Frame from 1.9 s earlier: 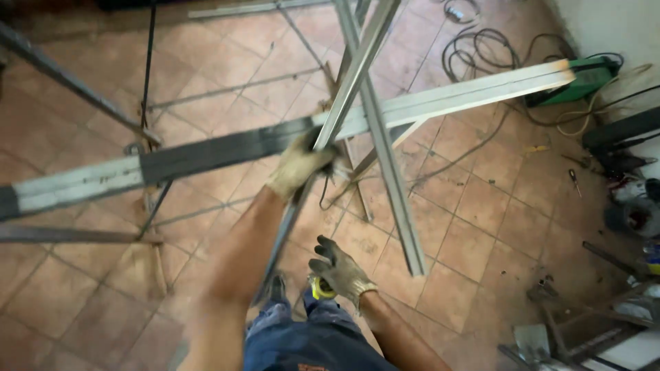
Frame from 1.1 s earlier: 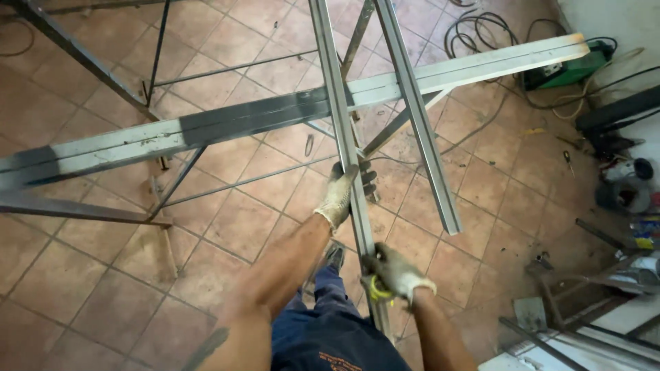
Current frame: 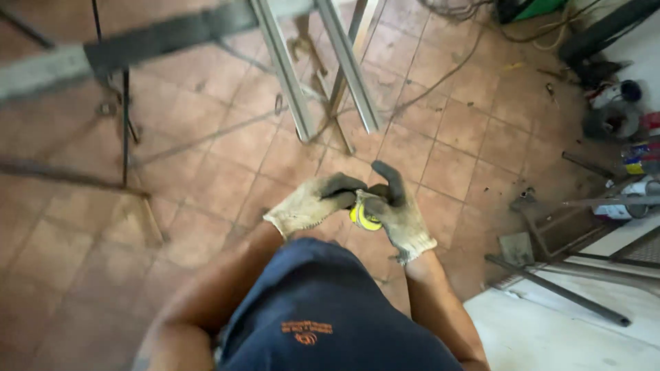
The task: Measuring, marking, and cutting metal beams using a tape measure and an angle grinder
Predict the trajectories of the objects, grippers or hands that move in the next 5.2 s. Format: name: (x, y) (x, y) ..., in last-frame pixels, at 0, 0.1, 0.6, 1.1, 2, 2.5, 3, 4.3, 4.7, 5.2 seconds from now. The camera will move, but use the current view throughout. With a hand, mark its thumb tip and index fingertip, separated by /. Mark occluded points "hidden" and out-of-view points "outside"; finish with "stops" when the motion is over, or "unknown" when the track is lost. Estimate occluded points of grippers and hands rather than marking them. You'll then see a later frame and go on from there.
yellow tape measure: (365, 214) (371, 230) (390, 253) (410, 241) (622, 197) outside (634, 102) (372, 200) (296, 135) (282, 152)
left hand: (354, 197)/(364, 183) (361, 215)/(366, 199) (366, 206)/(363, 197) (426, 193)/(421, 190) (630, 135)/(619, 142) outside (632, 74)/(639, 84) (355, 171)/(352, 170) (275, 95)/(273, 102) outside/(204, 5)
right hand: (366, 200)/(376, 166) (371, 216)/(375, 180) (374, 237)/(373, 221) (417, 211)/(415, 210) (647, 181)/(630, 182) outside (656, 54)/(638, 59) (388, 198)/(374, 176) (287, 111)/(282, 105) (286, 135)/(280, 150)

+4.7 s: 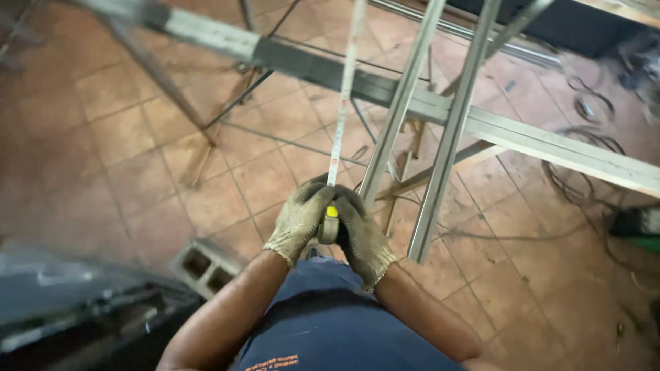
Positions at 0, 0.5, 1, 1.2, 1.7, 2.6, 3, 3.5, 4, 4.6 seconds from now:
yellow tape measure: (330, 222) (309, 227) (325, 180) (338, 167) (351, 138) (366, 77) (367, 81) (375, 73) (377, 68) (380, 63)
left hand: (336, 186)/(334, 184) (338, 60)/(343, 79) (366, 73)/(366, 82) (385, 68)/(384, 85) outside outside outside outside stops
right hand: (339, 198)/(342, 186) (326, 210)/(312, 216) (343, 169)/(335, 173) (355, 157)/(347, 159) (366, 153)/(355, 156) (381, 81)/(372, 86) (381, 102)/(371, 106) (388, 93)/(377, 97) (393, 88)/(382, 92) (396, 76)/(384, 80)

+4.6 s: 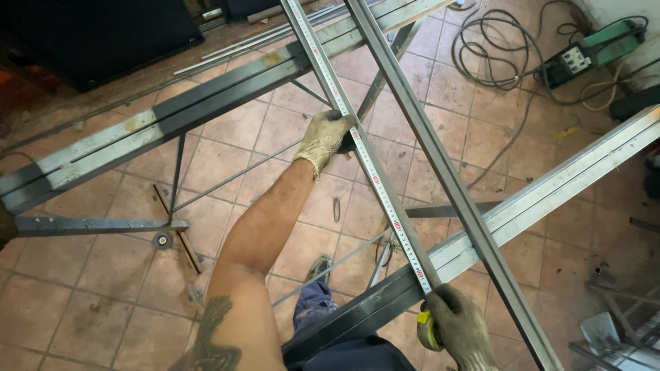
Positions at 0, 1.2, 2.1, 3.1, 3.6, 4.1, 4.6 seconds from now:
yellow tape measure: (428, 330) outside outside outside outside outside outside
long steel channel: (361, 144) (361, 144) (361, 144) (361, 144) (357, 185) (390, 216) (510, 365)
left hand: (354, 121)/(356, 130) outside outside (481, 342)/(473, 340) (421, 238)/(414, 236) (476, 286)/(464, 286) outside
right hand: (433, 298)/(424, 311) outside outside outside outside outside outside

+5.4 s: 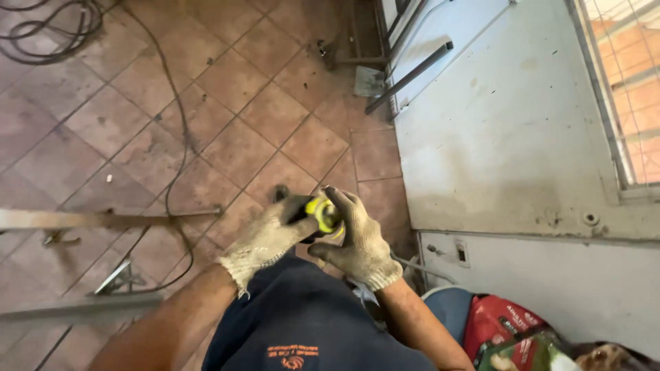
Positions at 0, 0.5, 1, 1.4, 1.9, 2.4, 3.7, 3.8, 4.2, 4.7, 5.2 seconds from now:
yellow tape measure: (325, 214) (358, 27) outside outside outside outside (405, 55) (395, 87) (314, 104) (175, 133) (121, 168)
short square steel tube: (409, 77) (409, 77) (409, 77) (409, 77) (409, 77) (412, 72) (281, 56) (264, 100) (194, 241) (77, 262) outside
left hand: (329, 217)/(322, 202) (352, 20)/(352, 32) outside outside outside (441, 11)/(440, 14) outside (301, 47)/(295, 42) (269, 148)/(248, 166) (50, 281)/(52, 288) outside
right hand: (311, 246)/(330, 187) (350, 22)/(352, 12) outside outside outside outside (389, 46)/(366, 23) (374, 83)/(361, 61) (304, 136)/(292, 124) (132, 133)/(155, 154) (72, 178)/(70, 191)

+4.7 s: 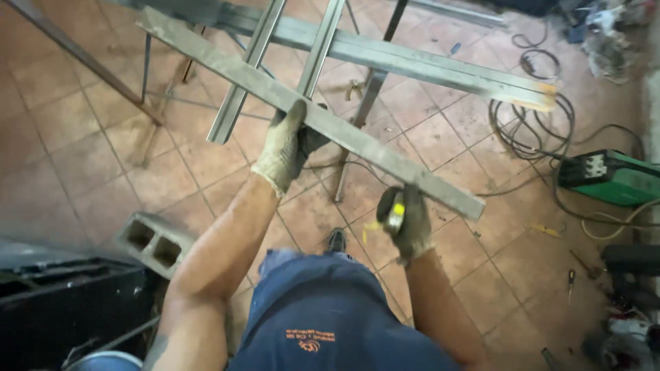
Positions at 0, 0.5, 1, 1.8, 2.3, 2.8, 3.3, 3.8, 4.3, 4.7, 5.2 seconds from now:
yellow tape measure: (394, 216) (376, 166) (374, 96) (381, 51) (372, 46) (383, 35) (370, 37) (371, 41) (435, 47) (455, 61) (452, 71)
short square steel tube: (315, 115) (298, 46) (290, 35) (290, 35) (290, 35) (279, 19) (274, 9) (270, 24) (289, 31) (303, 42) (301, 42)
left hand: (301, 107)/(298, 102) (300, 20)/(293, 40) (375, 70)/(370, 68) outside/(255, 10) outside/(263, 16) outside/(249, 1) (281, 5)/(287, 27) (317, 26)/(316, 13) (313, 39)/(308, 39) (301, 48)/(288, 32) (296, 46)/(290, 39)
right hand: (401, 185)/(379, 196) (377, 133)/(368, 128) (368, 85)/(372, 50) (369, 45)/(370, 49) (355, 41)/(357, 47) (370, 37)/(372, 42) (347, 23)/(352, 34) (348, 24)/(352, 34) (425, 44)/(419, 42) (438, 43)/(434, 55) (436, 51)/(439, 62)

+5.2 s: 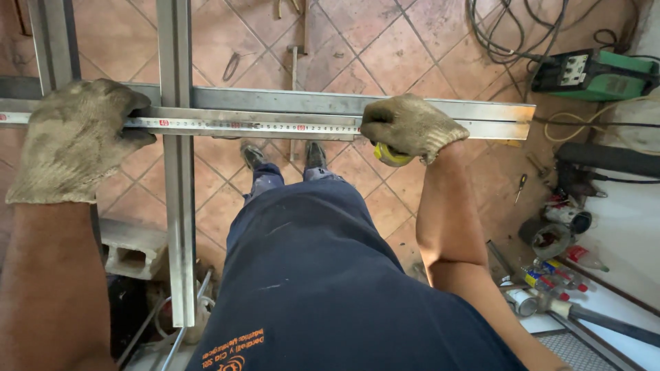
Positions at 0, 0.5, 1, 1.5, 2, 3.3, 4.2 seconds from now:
yellow tape measure: (391, 155) (401, 171) (362, 186) (335, 276) (394, 312) (493, 206) (284, 362)
short square steel tube: (155, 121) (118, 120) (112, 127) (124, 110) (350, 176) outside outside
left hand: (150, 136)/(134, 125) (85, 129)/(85, 124) (207, 149)/(202, 137) (158, 144)/(152, 118) (355, 189)/(373, 158) (472, 61)/(446, 44) outside
right hand: (366, 129)/(374, 137) (370, 141)/(369, 148) (333, 159)/(326, 157) (320, 244)/(317, 225) (369, 291)/(379, 274) (484, 177)/(476, 163) (295, 368)/(255, 361)

